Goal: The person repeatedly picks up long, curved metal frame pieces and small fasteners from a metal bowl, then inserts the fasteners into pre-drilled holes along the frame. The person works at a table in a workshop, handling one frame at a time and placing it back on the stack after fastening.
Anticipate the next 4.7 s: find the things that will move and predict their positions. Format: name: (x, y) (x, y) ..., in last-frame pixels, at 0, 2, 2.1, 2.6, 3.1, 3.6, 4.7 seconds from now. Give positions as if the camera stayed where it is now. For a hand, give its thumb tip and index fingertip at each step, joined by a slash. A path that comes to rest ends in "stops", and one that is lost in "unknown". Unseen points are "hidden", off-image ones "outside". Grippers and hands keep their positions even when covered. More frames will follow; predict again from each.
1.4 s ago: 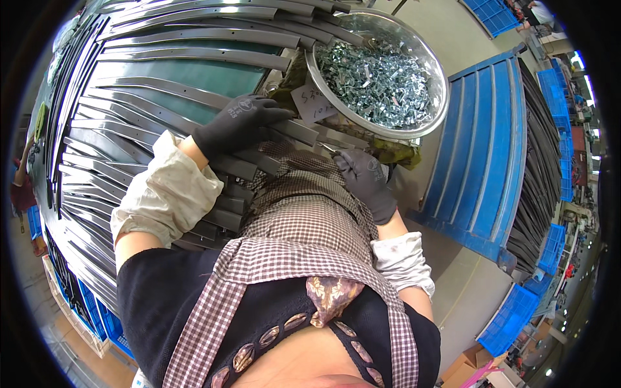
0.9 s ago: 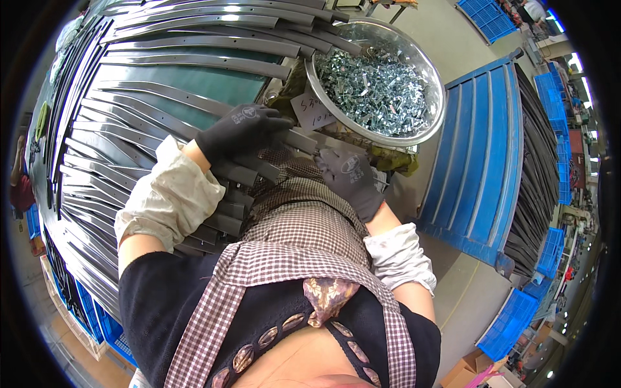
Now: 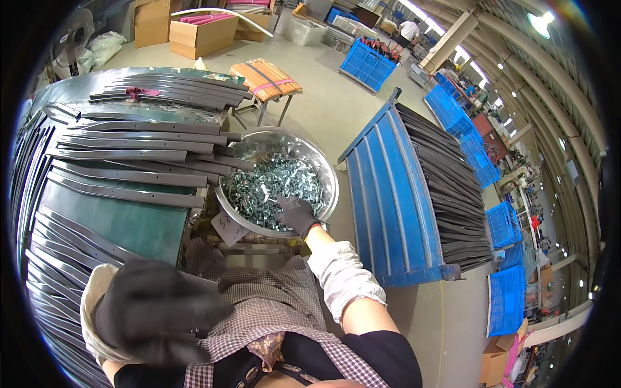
long curved gray metal strip: (121, 193) (143, 231) (143, 231) (154, 225) stops
small silver fasteners: hidden (277, 253) (276, 254) (262, 279) (246, 275) (254, 257) (251, 254)
left hand: (204, 359)/(211, 305) (196, 248)/(197, 230) (196, 249)/(198, 231) (228, 279)/(227, 260) (226, 280)/(235, 272) (214, 253)/(219, 233) (216, 251)/(218, 237)
right hand: (276, 216)/(285, 203) (277, 263)/(271, 257) (276, 263)/(270, 257) (259, 282)/(249, 270) (243, 289)/(237, 273) (260, 263)/(256, 245) (260, 262)/(261, 258)

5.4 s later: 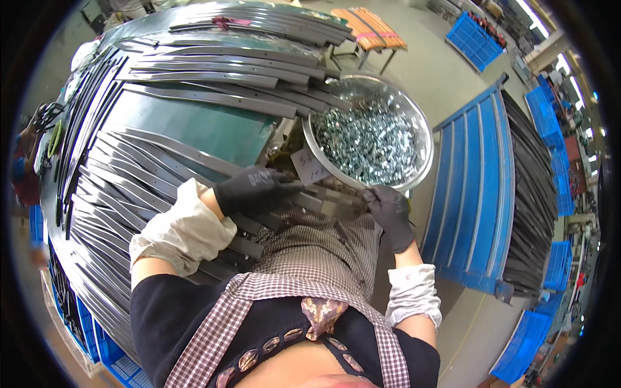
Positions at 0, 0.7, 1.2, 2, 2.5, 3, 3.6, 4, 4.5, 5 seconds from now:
long curved gray metal strip: (213, 163) (194, 173) stops
long curved gray metal strip: (209, 98) (200, 100) (215, 121) (221, 137) (225, 146) stops
small silver fasteners: hidden hidden hidden hidden (324, 217) (316, 219) (325, 198) (325, 185) (323, 197) (315, 192)
left hand: (280, 205)/(302, 187) (249, 114)/(251, 91) (266, 143)/(274, 128) (271, 161)/(285, 146) (293, 206)/(304, 193) (295, 223)/(306, 218) (282, 186)/(293, 166) stops
right hand: (361, 194)/(367, 193) (370, 167)/(374, 162) (373, 160)/(380, 160) (371, 175)/(368, 168) (330, 212)/(329, 205) (307, 235)/(305, 215) (322, 201)/(325, 181) (320, 193)/(320, 190) (331, 208)/(332, 205) (318, 199)/(323, 198)

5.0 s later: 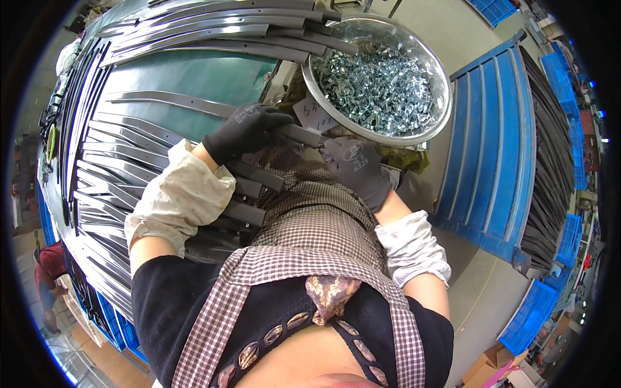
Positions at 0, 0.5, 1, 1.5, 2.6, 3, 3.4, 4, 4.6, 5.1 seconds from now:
long curved gray metal strip: (213, 108) (190, 110) (172, 113) (165, 118) (171, 139) stops
long curved gray metal strip: (212, 45) (212, 45) (212, 45) (212, 45) (187, 45) (190, 77) (207, 91) (210, 96) (210, 96) (214, 103)
small silver fasteners: hidden hidden hidden hidden hidden hidden (401, 102) (322, 160) (326, 170) (326, 149)
left hand: (283, 141)/(291, 122) (283, 141)/(302, 124) (295, 139)/(309, 124) (297, 145)/(311, 129) (233, 48)/(236, 26) (266, 90)/(264, 74) (280, 114)/(276, 104) (310, 174)/(321, 157) (295, 170)/(318, 162) (286, 142)/(301, 120)
right hand: (324, 152)/(331, 151) (382, 154)/(383, 144) (385, 127)/(391, 130) (391, 111)/(399, 95) (395, 111)/(398, 112) (394, 109)/(397, 112) (399, 105)/(397, 98) (310, 173)/(326, 126) (320, 186)/(315, 166) (327, 154)/(331, 132)

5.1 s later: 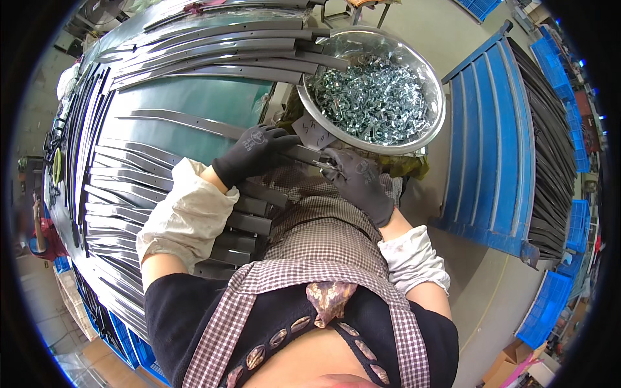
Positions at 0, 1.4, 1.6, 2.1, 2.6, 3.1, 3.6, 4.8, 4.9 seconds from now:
long curved gray metal strip: (215, 127) (218, 128) (211, 129) (133, 202) hidden hidden hidden hidden hidden
long curved gray metal strip: (211, 71) (211, 71) (211, 71) (211, 71) (203, 74) (194, 78) (209, 110) (216, 111) (224, 112)
small silver fasteners: hidden hidden hidden hidden hidden hidden (392, 94) (354, 137) (329, 156)
left hand: (287, 160)/(299, 138) (289, 157)/(297, 141) (285, 162)/(299, 144) (270, 213)/(270, 196) (244, 80)/(235, 44) (245, 88)/(242, 66) (265, 116)/(269, 101) (278, 134)/(280, 123) (304, 163)/(303, 155)
right hand: (327, 169)/(329, 147) (329, 169)/(330, 162) (331, 171)/(331, 162) (385, 102)/(391, 79) (381, 96)/(388, 89) (381, 84)/(387, 84) (390, 86)/(388, 91) (361, 146)/(356, 141) (341, 165)/(335, 155)

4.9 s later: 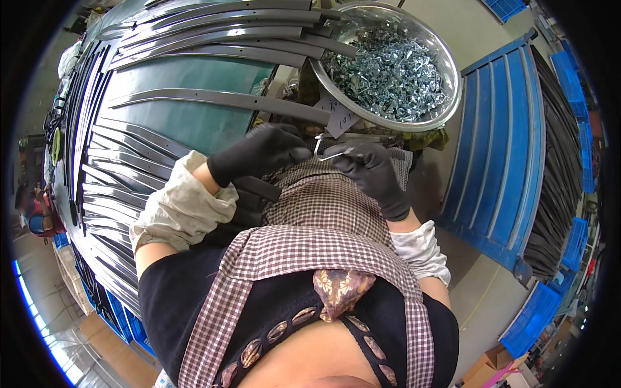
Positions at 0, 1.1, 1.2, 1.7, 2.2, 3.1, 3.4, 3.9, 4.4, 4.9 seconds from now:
long curved gray metal strip: (218, 98) (221, 96) (221, 98) (221, 102) (219, 102) (147, 177) hidden hidden hidden hidden
long curved gray metal strip: (211, 50) (211, 50) (211, 50) (211, 50) (211, 50) (211, 50) (204, 52) (194, 72) (213, 98) (218, 99)
small silver fasteners: (328, 151) (339, 129) (336, 127) (336, 124) (335, 137) hidden hidden hidden hidden hidden
small silver fasteners: hidden hidden hidden hidden hidden hidden hidden (407, 93) (348, 133) (328, 147)
left hand: (301, 156)/(301, 147) (299, 123)/(308, 99) (293, 128)/(302, 102) (293, 133)/(301, 111) (291, 132)/(301, 112) (233, 196)/(245, 177) (237, 47)/(235, 29) (241, 82)/(239, 70) (283, 140)/(285, 121) (302, 168)/(316, 158)
right hand: (339, 162)/(334, 150) (338, 141)/(342, 124) (336, 140)/(338, 122) (340, 133)/(343, 126) (338, 142)/(341, 142) (396, 98)/(405, 81) (398, 92)/(402, 93) (409, 87)/(406, 91) (342, 147)/(340, 146) (322, 173)/(322, 144)

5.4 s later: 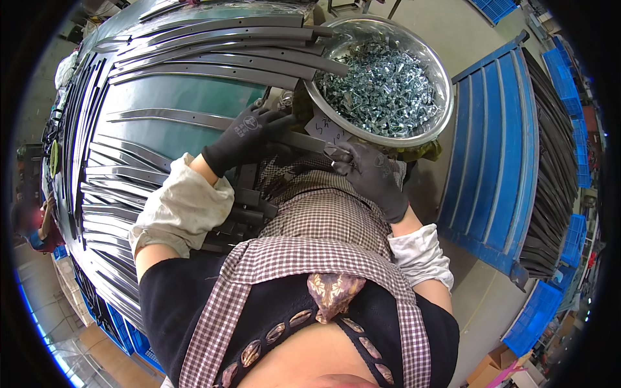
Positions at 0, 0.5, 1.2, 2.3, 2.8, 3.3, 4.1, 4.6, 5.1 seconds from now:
long curved gray metal strip: (207, 70) (207, 70) (207, 70) (196, 75) (210, 109) (214, 109) (214, 109) (215, 117) (215, 118)
small silver fasteners: hidden hidden hidden hidden (390, 106) (327, 143) (315, 168) (335, 150) (329, 145)
left hand: (285, 148)/(295, 120) (280, 148)/(291, 129) (279, 149)/(291, 128) (250, 93)/(247, 74) (269, 130)/(266, 108) (311, 176)/(312, 152) (300, 176)/(310, 165) (284, 149)/(296, 125) (279, 144)/(293, 128)
right hand: (336, 165)/(338, 144) (334, 152)/(334, 146) (325, 161)/(334, 157) (392, 115)/(396, 113) (386, 108)/(390, 107) (317, 154)/(313, 149) (316, 190)/(315, 151) (329, 163)/(330, 140) (332, 153)/(335, 147)

